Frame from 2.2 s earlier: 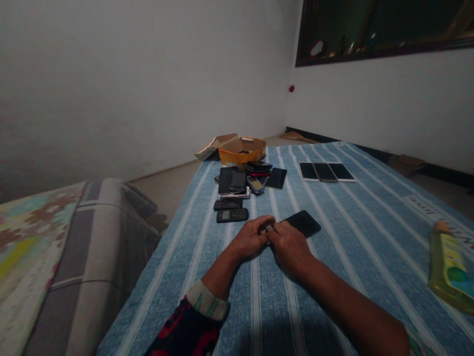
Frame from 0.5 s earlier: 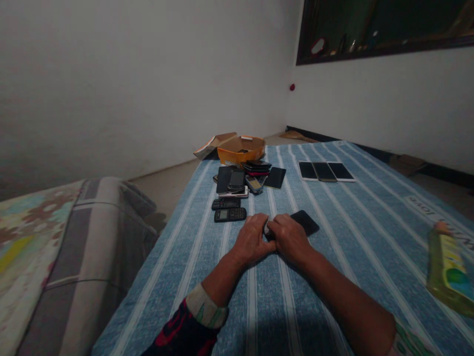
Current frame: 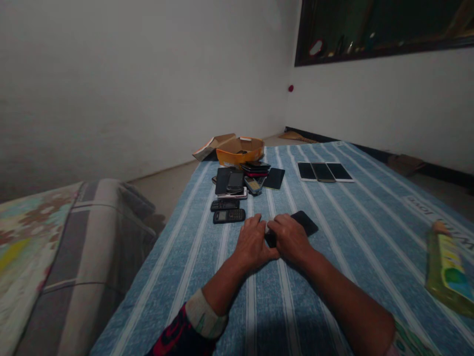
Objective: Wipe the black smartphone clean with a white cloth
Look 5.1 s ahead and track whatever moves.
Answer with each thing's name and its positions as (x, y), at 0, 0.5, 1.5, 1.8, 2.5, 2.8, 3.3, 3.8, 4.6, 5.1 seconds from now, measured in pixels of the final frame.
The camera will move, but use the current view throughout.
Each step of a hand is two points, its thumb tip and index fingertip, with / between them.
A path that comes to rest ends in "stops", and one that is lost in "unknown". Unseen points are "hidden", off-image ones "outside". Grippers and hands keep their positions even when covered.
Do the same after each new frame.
small white cloth: (267, 227) (268, 227) (272, 219) (272, 219) (271, 222) (271, 223) (267, 222) (284, 218) (283, 219) (272, 221)
left hand: (278, 251)/(269, 229) (279, 249)/(271, 235) (273, 244)/(273, 223) (271, 240)/(273, 219) (272, 233)/(273, 228) (270, 231)/(274, 230) stops
right hand: (275, 230)/(270, 231) (276, 229)/(271, 230) (279, 223)/(270, 221) (280, 224)/(271, 221) (281, 228)/(272, 228) (280, 227)/(271, 228) (275, 229)/(265, 227) (291, 222)/(282, 222) (291, 222)/(283, 224) (282, 228)/(273, 229)

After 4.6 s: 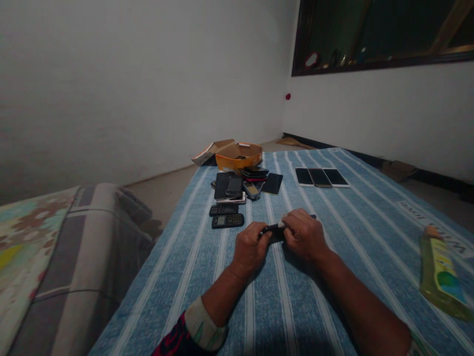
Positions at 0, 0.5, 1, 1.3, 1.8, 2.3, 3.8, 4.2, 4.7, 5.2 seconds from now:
small white cloth: (281, 223) (271, 226) (270, 227) (274, 226) (301, 216) (302, 213) (290, 216) (276, 221) (285, 219) (296, 214)
right hand: (290, 227)/(282, 229) (281, 233)/(272, 234) (278, 234)/(270, 235) (283, 232)/(275, 233) (307, 217)/(302, 220) (308, 215)/(299, 214) (297, 219)/(288, 219) (285, 225)/(274, 224) (291, 222)/(281, 220) (301, 217)/(292, 216)

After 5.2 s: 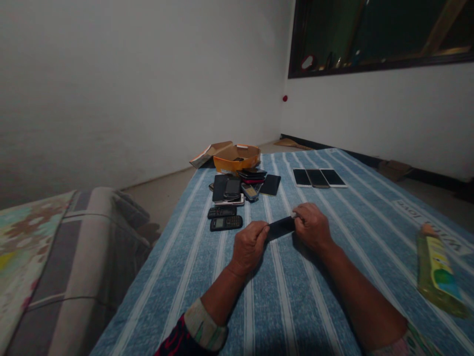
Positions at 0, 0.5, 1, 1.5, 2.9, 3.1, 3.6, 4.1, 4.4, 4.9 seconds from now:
small white cloth: (294, 215) (280, 221) (297, 213) (289, 217) (268, 223) (273, 222) (294, 214) (299, 212) (301, 212) (303, 213)
right hand: (299, 217)/(290, 217) (287, 224)/(277, 222) (303, 216)/(293, 214) (296, 220)/(286, 218) (279, 228)/(268, 225) (282, 227)/(271, 224) (301, 217)/(290, 215) (304, 215)/(293, 211) (305, 212)/(296, 209) (306, 213)/(299, 206)

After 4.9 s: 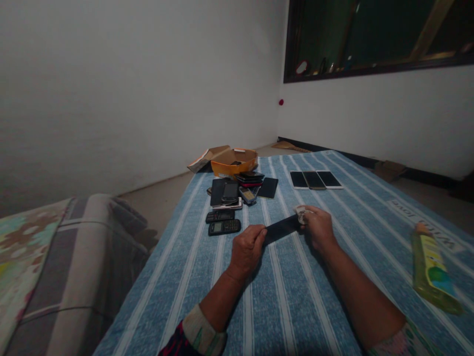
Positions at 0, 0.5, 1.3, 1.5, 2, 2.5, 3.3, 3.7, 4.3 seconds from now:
small white cloth: (301, 216) (304, 217) (289, 219) (297, 214) (304, 217) (305, 219) (266, 225) (266, 226) (270, 229)
right hand: (303, 216)/(296, 209) (306, 218)/(298, 210) (295, 221)/(284, 219) (303, 217)/(292, 213) (306, 218)/(297, 210) (305, 218)/(297, 212) (273, 235)/(260, 228) (272, 233)/(260, 228) (277, 231)/(265, 229)

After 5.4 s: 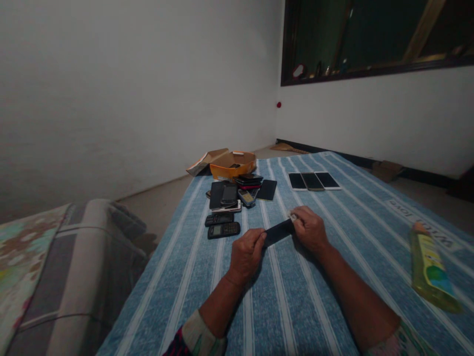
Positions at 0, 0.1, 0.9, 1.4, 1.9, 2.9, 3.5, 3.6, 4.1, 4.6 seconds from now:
black smartphone: (279, 231) (279, 231) (280, 230) (279, 229) (281, 224) (260, 231) stops
small white cloth: (293, 218) (295, 217) (302, 218) (301, 220) (301, 209) (254, 213) (257, 207) (257, 207) (260, 211) (260, 210)
left hand: (264, 235)/(268, 234) (264, 235)/(268, 233) (263, 234)/(267, 233) (261, 234)/(265, 232) (263, 234)/(269, 232) (253, 221)/(259, 219) (257, 214)/(261, 214) (257, 214)/(260, 216) (262, 218)/(263, 211) (261, 217)/(264, 214)
right hand: (298, 220)/(289, 218) (300, 219)/(290, 217) (304, 216)/(297, 211) (299, 216)/(293, 211) (304, 208)/(295, 203) (258, 220)/(252, 222) (262, 216)/(250, 216) (263, 216)/(251, 216) (269, 214)/(256, 216) (268, 214)/(257, 216)

